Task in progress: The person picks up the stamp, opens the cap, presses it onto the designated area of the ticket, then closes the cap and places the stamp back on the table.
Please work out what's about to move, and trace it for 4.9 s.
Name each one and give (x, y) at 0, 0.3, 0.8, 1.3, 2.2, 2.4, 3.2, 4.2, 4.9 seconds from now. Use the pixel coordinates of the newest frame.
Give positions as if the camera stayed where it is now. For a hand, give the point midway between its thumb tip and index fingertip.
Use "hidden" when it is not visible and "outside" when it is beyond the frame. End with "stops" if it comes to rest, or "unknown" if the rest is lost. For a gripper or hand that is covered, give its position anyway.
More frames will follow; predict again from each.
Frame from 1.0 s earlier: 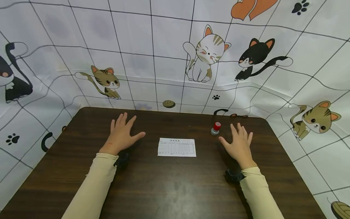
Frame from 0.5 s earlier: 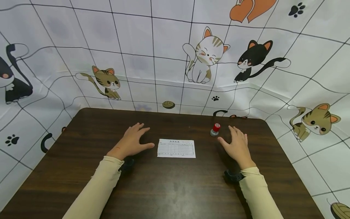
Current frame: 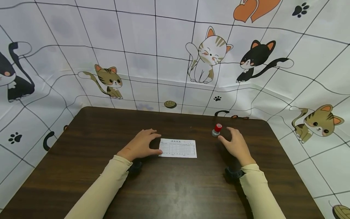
left hand: (160, 144) (162, 144) (162, 145) (165, 145) (168, 144) (168, 144) (165, 139) unknown
right hand: (221, 132) (221, 131) (221, 131) (221, 130) (217, 128) stops

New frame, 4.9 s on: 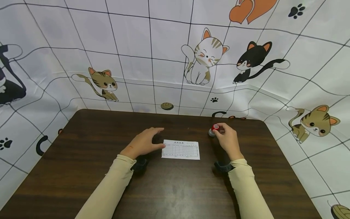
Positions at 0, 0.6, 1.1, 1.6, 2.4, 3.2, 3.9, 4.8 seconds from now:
red and grey stamp: (215, 128) (213, 127) (211, 127) (203, 129) (188, 135) (180, 140) stops
round grey stamp cap: (212, 133) (209, 131) (204, 128) (196, 129) (179, 136) (172, 140) stops
left hand: (163, 137) (162, 136) (163, 136) (164, 137) (169, 136) (174, 141) stops
right hand: (213, 128) (211, 127) (209, 127) (202, 129) (188, 136) (182, 141) stops

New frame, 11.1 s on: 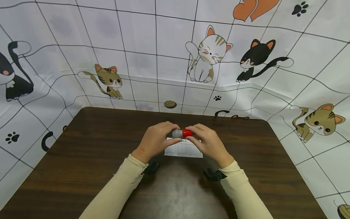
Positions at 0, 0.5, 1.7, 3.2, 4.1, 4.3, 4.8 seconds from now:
red and grey stamp: (185, 133) (185, 134) (185, 135) (189, 130) (193, 128) (194, 128) (196, 125)
round grey stamp cap: (175, 134) (174, 135) (176, 135) (173, 131) (167, 125) (166, 124) (164, 122)
left hand: (178, 135) (178, 136) (178, 136) (175, 132) (169, 126) (167, 125) (166, 122)
right hand: (184, 135) (184, 136) (185, 136) (190, 132) (194, 129) (195, 129) (197, 127)

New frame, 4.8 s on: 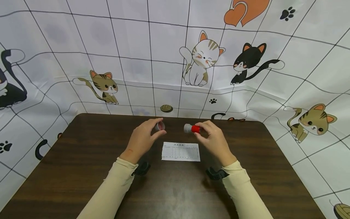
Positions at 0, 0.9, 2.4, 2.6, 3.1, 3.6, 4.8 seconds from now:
red and grey stamp: (192, 128) (200, 124) (206, 127) (207, 128) (208, 127) (208, 127) (207, 134)
round grey stamp cap: (160, 126) (154, 124) (141, 129) (141, 129) stops
left hand: (162, 126) (155, 124) (142, 128) (142, 129) (142, 129) (142, 129) (164, 144)
right hand: (193, 129) (201, 126) (207, 127) (207, 128) (208, 128) (208, 127) (207, 135)

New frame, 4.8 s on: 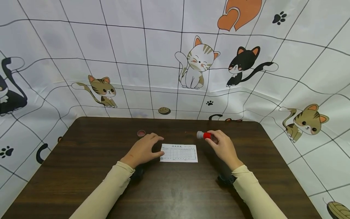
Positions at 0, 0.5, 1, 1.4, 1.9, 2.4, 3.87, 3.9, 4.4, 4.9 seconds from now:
red and grey stamp: (204, 135) (204, 139) (204, 140) (205, 139) (206, 139) (206, 139) (191, 145) stops
white paper ticket: (179, 153) (179, 153) (179, 151) (180, 149) stops
left hand: (162, 146) (165, 153) (165, 152) (166, 150) (167, 148) stops
right hand: (204, 136) (203, 139) (204, 140) (205, 139) (206, 137) (207, 136) (188, 142) stops

